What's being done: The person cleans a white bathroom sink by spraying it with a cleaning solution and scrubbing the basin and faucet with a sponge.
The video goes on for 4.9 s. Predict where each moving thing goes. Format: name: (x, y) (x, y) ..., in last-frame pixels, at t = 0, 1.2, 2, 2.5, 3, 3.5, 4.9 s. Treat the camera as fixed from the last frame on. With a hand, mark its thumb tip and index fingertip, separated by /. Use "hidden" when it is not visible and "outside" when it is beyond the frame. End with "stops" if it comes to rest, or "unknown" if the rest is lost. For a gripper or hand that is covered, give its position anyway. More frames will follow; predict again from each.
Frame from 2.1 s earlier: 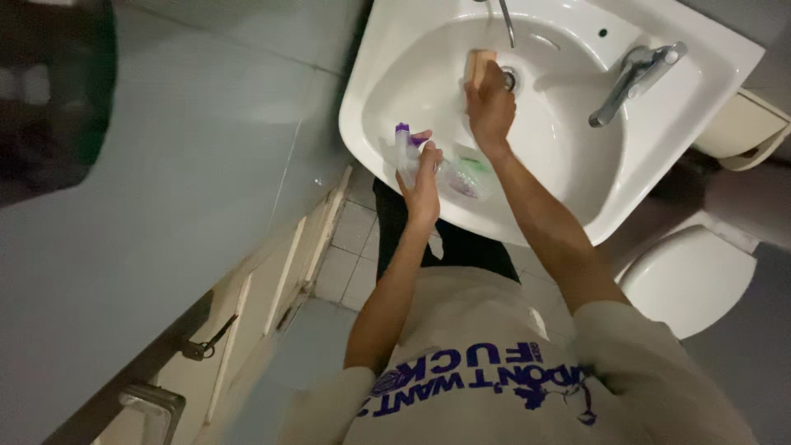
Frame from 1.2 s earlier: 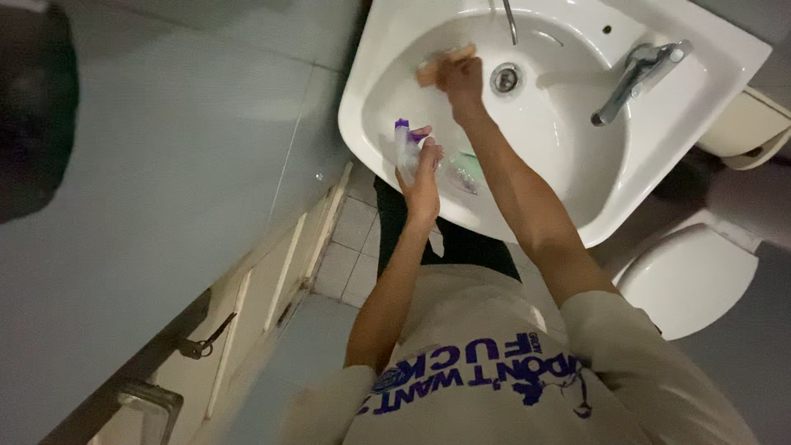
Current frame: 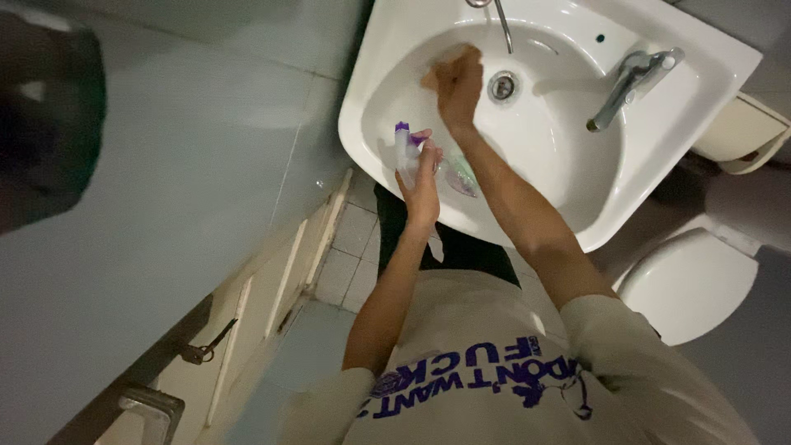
tan scrub brush: (447, 67) (448, 57) (451, 53) (463, 48) (491, 49) (440, 49) (442, 60)
right hand: (440, 64)/(455, 53) (434, 73)/(443, 55) (435, 64)/(445, 55) (443, 50)/(454, 39) (479, 47)/(505, 30) (426, 65)/(437, 48) (429, 74)/(434, 59)

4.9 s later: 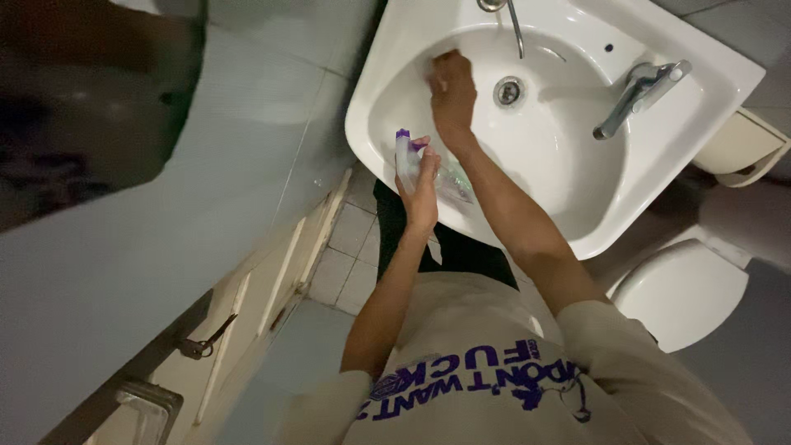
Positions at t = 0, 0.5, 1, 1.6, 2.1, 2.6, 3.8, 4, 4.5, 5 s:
clear spray bottle with purple nozzle: (442, 173) (443, 173) (446, 174) (451, 183) (452, 193) (453, 193) (432, 181) (424, 184) (410, 182) (401, 188)
tan scrub brush: (445, 67) (469, 64) (442, 78) (501, 137) (503, 162) (509, 174) (471, 89) (463, 65) (424, 64) (441, 49)
left hand: (429, 149)/(428, 141) (428, 149)/(425, 140) (440, 155)/(425, 140) (466, 165)/(439, 154) (470, 175)/(437, 158) (470, 171)/(442, 159) (439, 173)/(415, 156) (427, 176)/(403, 160) (414, 174)/(389, 159) (403, 180)/(380, 167)
right hand: (432, 80)/(438, 65) (462, 68)/(472, 52) (435, 92)/(439, 77) (494, 135)/(511, 135) (496, 160)/(515, 160) (503, 172)/(520, 173) (461, 90)/(471, 80) (452, 67)/(473, 49) (412, 71)/(421, 49) (439, 48)/(445, 40)

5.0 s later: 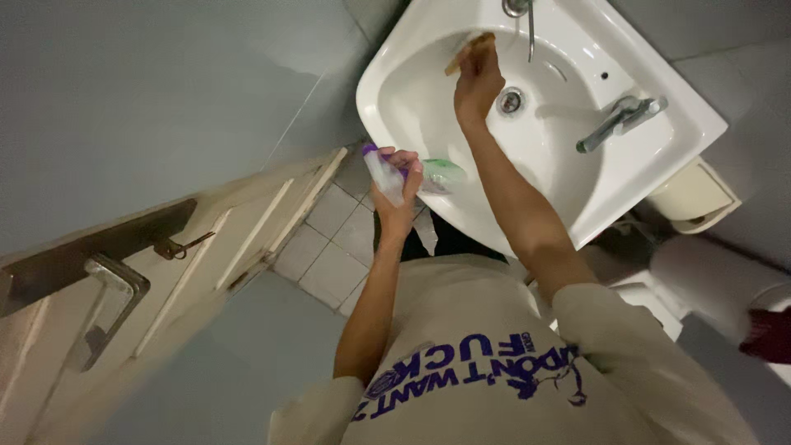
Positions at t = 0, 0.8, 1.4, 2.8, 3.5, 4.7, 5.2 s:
clear spray bottle with purple nozzle: (414, 176) (404, 182) (392, 191) (402, 190) (409, 189) stops
tan scrub brush: (470, 53) (457, 65) (432, 69) (477, 97) (469, 93) (450, 89) (423, 95)
left hand: (418, 168)/(397, 151) (406, 172)/(385, 154) (390, 173)/(378, 150) (398, 170)/(390, 149) stops
right hand: (468, 52)/(475, 45) (456, 65)/(465, 62) (424, 79)/(431, 70) (474, 91)/(486, 72) (455, 111)/(473, 81) (456, 104)/(451, 79) (427, 114)/(423, 85)

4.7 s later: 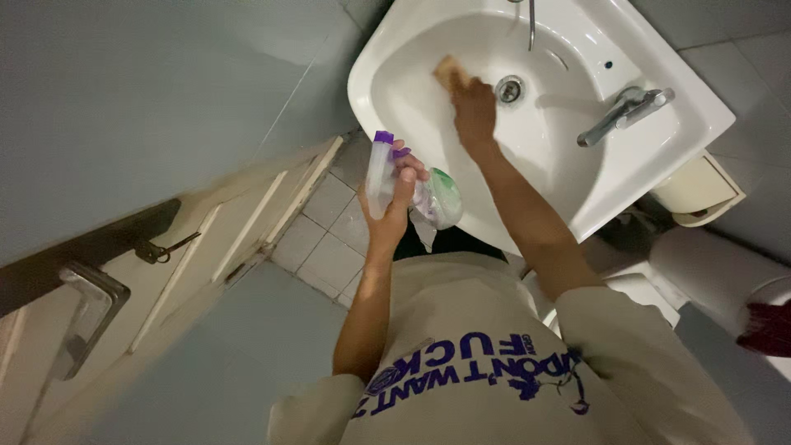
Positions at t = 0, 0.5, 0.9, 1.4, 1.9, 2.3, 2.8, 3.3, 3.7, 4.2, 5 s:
clear spray bottle with purple nozzle: (415, 189) (415, 189) (412, 189) (413, 185) (443, 167) (456, 159) (458, 157) (456, 162) (455, 162) (448, 165) (405, 192)
tan scrub brush: (455, 79) (427, 85) (438, 80) (421, 88) (460, 107) (484, 109) (486, 109) (489, 110) (491, 117) (477, 107) (436, 71)
left hand: (410, 171)/(403, 146) (408, 171)/(401, 147) (404, 170)/(398, 147) (407, 171)/(397, 149) (464, 152)/(435, 127) (485, 151)/(452, 134) (490, 149)/(456, 132) (485, 148)/(455, 136) (479, 143)/(453, 130) (457, 146)/(436, 128) (404, 180)/(388, 156)
right hand: (461, 94)/(456, 69) (430, 105)/(428, 75) (454, 95)/(442, 69) (424, 106)/(420, 75) (458, 119)/(461, 93) (484, 127)/(497, 97) (484, 129)/(496, 99) (486, 126)/(497, 101) (485, 127)/(504, 96) (470, 113)/(474, 100) (418, 82)/(422, 78)

